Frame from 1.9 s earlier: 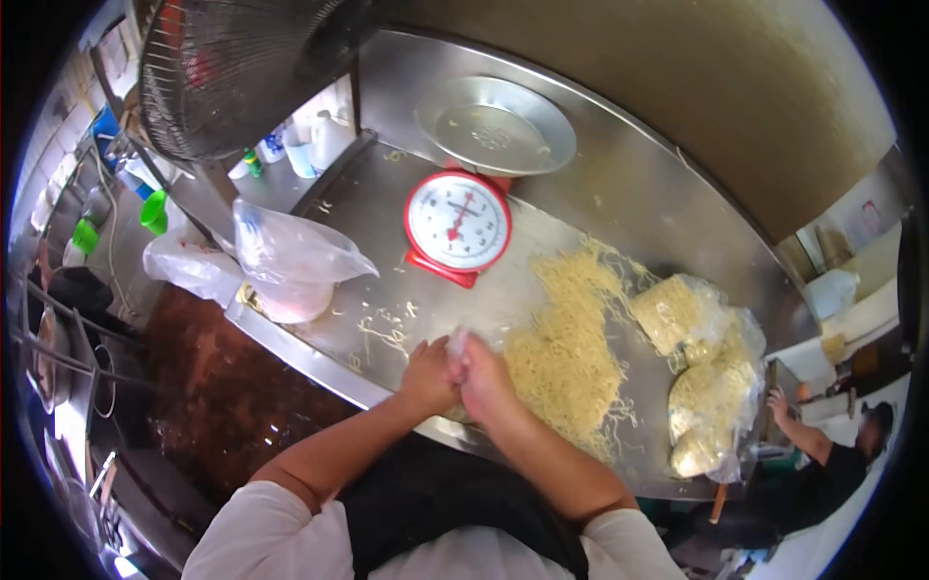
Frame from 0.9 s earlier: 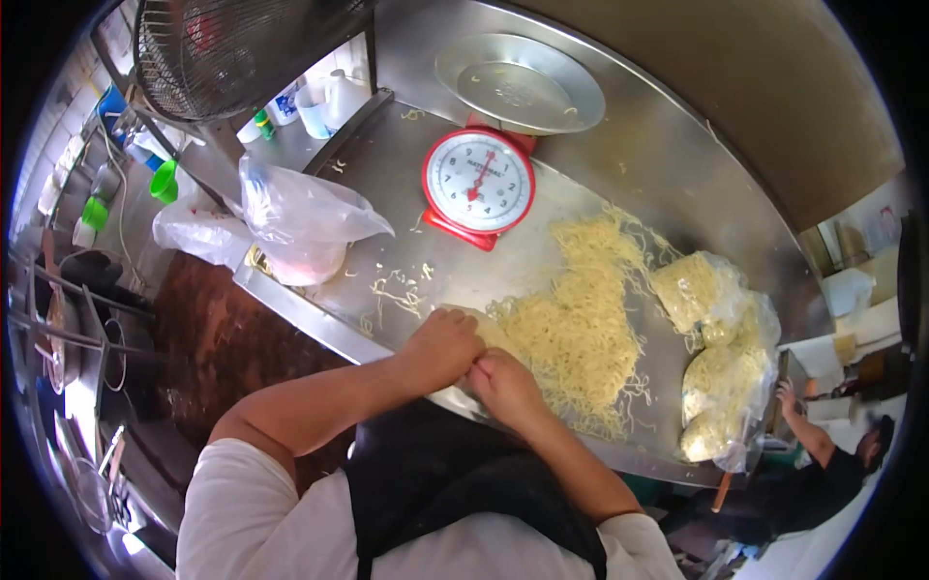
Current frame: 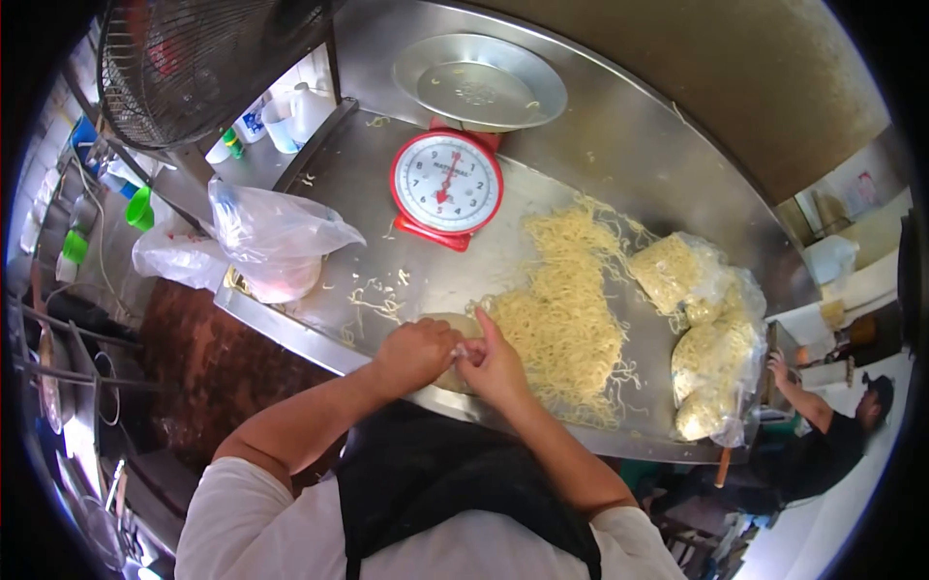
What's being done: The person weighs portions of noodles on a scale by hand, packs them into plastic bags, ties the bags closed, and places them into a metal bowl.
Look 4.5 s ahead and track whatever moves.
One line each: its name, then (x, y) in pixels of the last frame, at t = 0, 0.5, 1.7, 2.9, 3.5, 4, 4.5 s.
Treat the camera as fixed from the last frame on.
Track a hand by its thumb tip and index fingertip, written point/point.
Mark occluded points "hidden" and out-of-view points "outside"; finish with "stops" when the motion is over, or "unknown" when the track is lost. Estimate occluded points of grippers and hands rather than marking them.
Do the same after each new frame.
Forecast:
clear plastic bag of noodles: (451, 342) (445, 339) (460, 356) (467, 392) outside outside hidden
left hand: (452, 356)/(457, 344) (452, 356)/(446, 359) (464, 364)/(452, 353) (480, 378)/(475, 372) outside outside (450, 494)/(432, 465)
right hand: (460, 359)/(476, 316) (468, 364)/(461, 348) (480, 365)/(474, 360) (489, 400)/(489, 410) (391, 535)/(396, 531) outside/(395, 579) (545, 435)/(540, 432)

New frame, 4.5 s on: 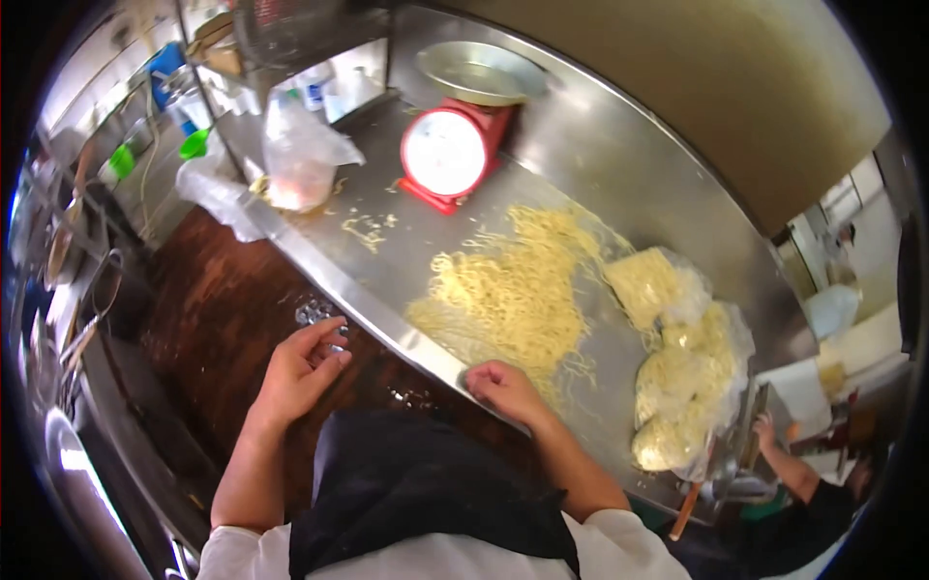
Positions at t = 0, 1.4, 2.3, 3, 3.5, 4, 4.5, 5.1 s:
clear plastic bag of noodles: (650, 286) (648, 279) (497, 199) (488, 129) (522, 39) (478, 61) (474, 63) (492, 69)
left hand: (345, 362)/(342, 326) (415, 294)/(420, 279) (462, 165)/(475, 176) (512, 22)/(521, 30) outside (476, 10)/(479, 13) (469, 31)/(469, 19) (501, 36)/(496, 27)
right hand: (472, 382)/(469, 380) (683, 277)/(679, 280) (519, 175)/(513, 171) (592, 222)/(588, 221) (596, 337)/(590, 337) (561, 311)/(556, 312) (547, 299)/(544, 300) (465, 49)/(482, 37)

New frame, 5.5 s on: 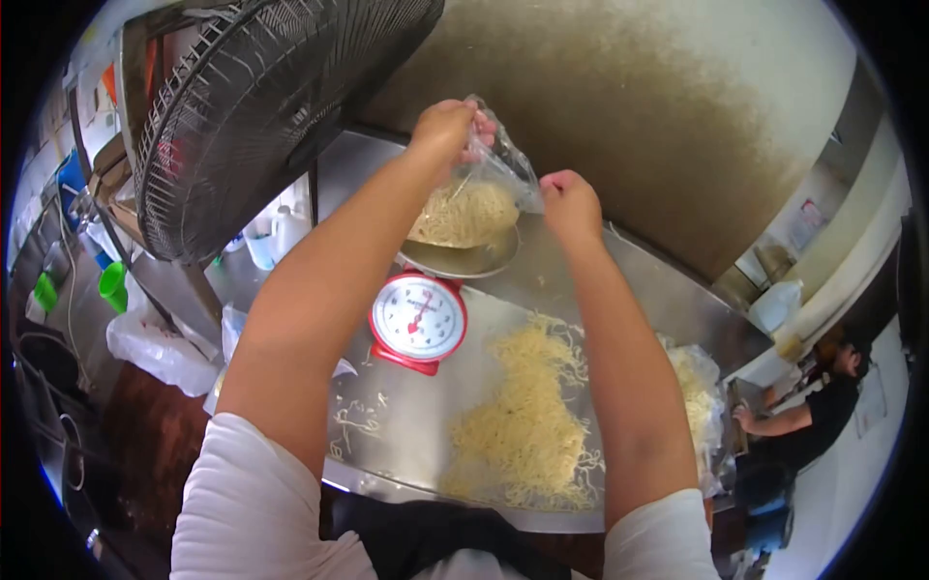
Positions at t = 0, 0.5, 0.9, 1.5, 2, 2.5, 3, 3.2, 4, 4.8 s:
clear plastic bag of noodles: (469, 203) (456, 232) (419, 229) (471, 231) (478, 234) (473, 235) (452, 232) (446, 230) (469, 241) (469, 241)
handful of yellow noodles: hidden hidden hidden hidden (514, 149) (496, 122) (470, 204) (439, 132) (480, 176) (481, 149)
left hand: (476, 113)/(483, 124) (412, 205)/(412, 197) (500, 243)/(521, 237) (434, 236)/(430, 229) (504, 181)/(492, 184) (497, 105)/(509, 113) (451, 190)/(433, 192) (442, 121)/(446, 132) (494, 113)/(505, 136) (467, 121)/(496, 135)
right hand: (545, 186)/(545, 188) (488, 238)/(483, 229) (465, 242)/(459, 223) (498, 205)/(499, 198) (521, 142)/(522, 141) (486, 197)/(488, 196) (493, 219)/(491, 208) (499, 217)/(496, 209) (554, 234)/(545, 224) (589, 228)/(574, 235)

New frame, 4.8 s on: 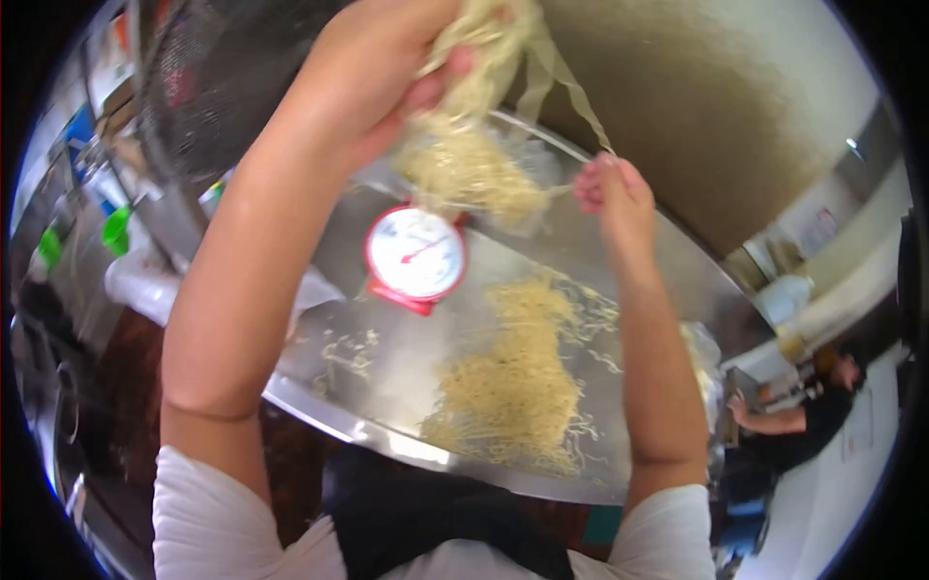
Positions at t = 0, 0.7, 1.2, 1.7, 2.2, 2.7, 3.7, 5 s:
handful of yellow noodles: (486, 58) (489, 362) hidden hidden hidden hidden hidden hidden
left hand: (467, 8)/(498, 27) (486, 362)/(499, 354) (448, 378)/(459, 356) (469, 384)/(470, 364) (438, 420)/(440, 402) (431, 420)/(436, 400) (434, 441)/(445, 456) (449, 425)/(447, 430)
right hand: (599, 160)/(583, 168) (525, 324)/(516, 327) (513, 376)/(508, 374) (509, 372)/(506, 364) (511, 380)/(508, 373) (505, 386)/(503, 379) (599, 440)/(590, 433) (535, 431)/(531, 419)

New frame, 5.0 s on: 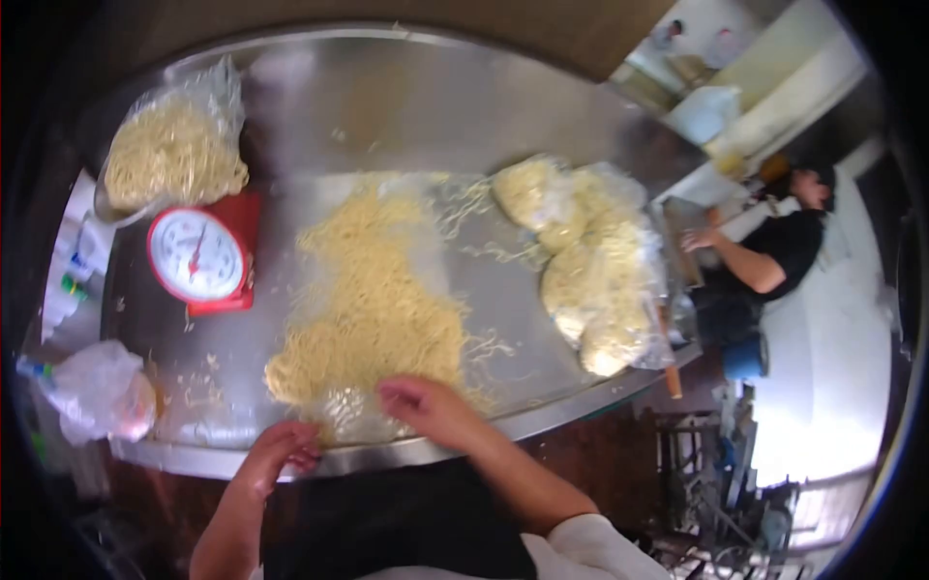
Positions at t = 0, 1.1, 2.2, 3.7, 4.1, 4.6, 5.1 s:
clear plastic bag of noodles: (174, 148) (174, 148) (156, 147) (170, 159) (167, 147) (154, 150) (140, 150)
small clump of noodle strands: hidden hidden hidden (41, 193) (140, 395) (287, 366) hidden
left hand: (300, 436)/(310, 435) (271, 448)/(278, 436) (83, 162)/(88, 130) (34, 226)/(48, 222) (137, 402)/(146, 390) (289, 393)/(289, 373) (111, 165)/(100, 157)
right hand: (387, 412)/(383, 392) (260, 169)/(267, 152) (139, 117)/(151, 107) (163, 116)/(168, 107) (182, 105)/(190, 99) (150, 91)/(157, 87) (127, 113)/(137, 101)

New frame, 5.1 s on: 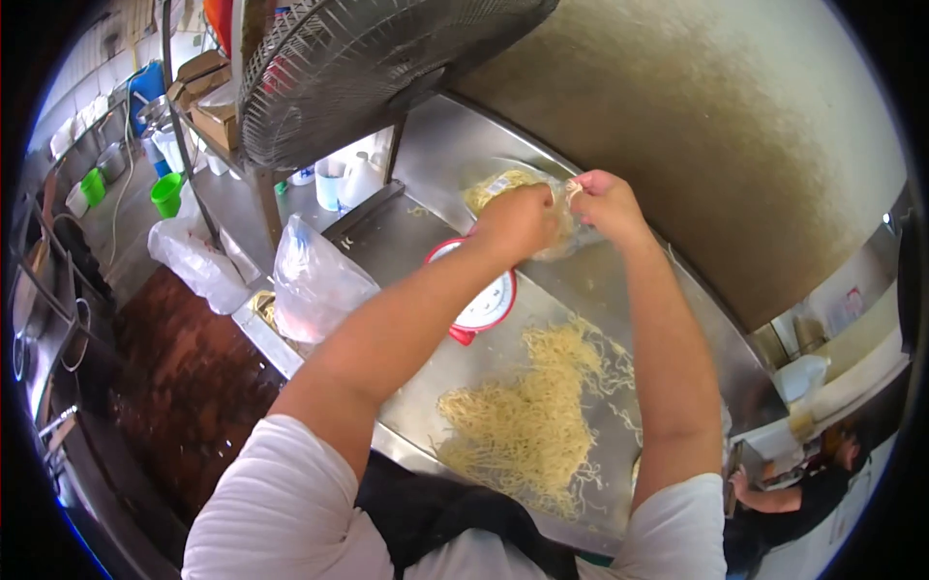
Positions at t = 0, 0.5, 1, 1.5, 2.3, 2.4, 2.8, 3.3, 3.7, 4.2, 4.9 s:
clear plastic bag of noodles: (534, 207) (543, 215) (541, 218) (548, 219) (454, 410) (447, 413) (433, 421) (431, 426) (423, 419) (422, 414) (418, 403)
left hand: (552, 215)/(540, 197) (521, 197)/(516, 195) (519, 196)/(518, 196) (521, 179)/(518, 177) (435, 328)/(436, 324) (409, 366)/(410, 361) (391, 367)/(391, 355) (436, 404)/(428, 384) (436, 379)/(433, 379) (439, 416)/(440, 381) (433, 425)/(427, 427)
right hand: (572, 196)/(571, 190) (577, 212)/(575, 204) (579, 220)/(578, 210) (600, 212)/(602, 213) (568, 359)/(561, 357) (541, 398)/(536, 394) (472, 454)/(492, 404) (446, 406)/(443, 399) (434, 391)/(432, 383) (447, 375)/(439, 383) (425, 442)/(418, 451)

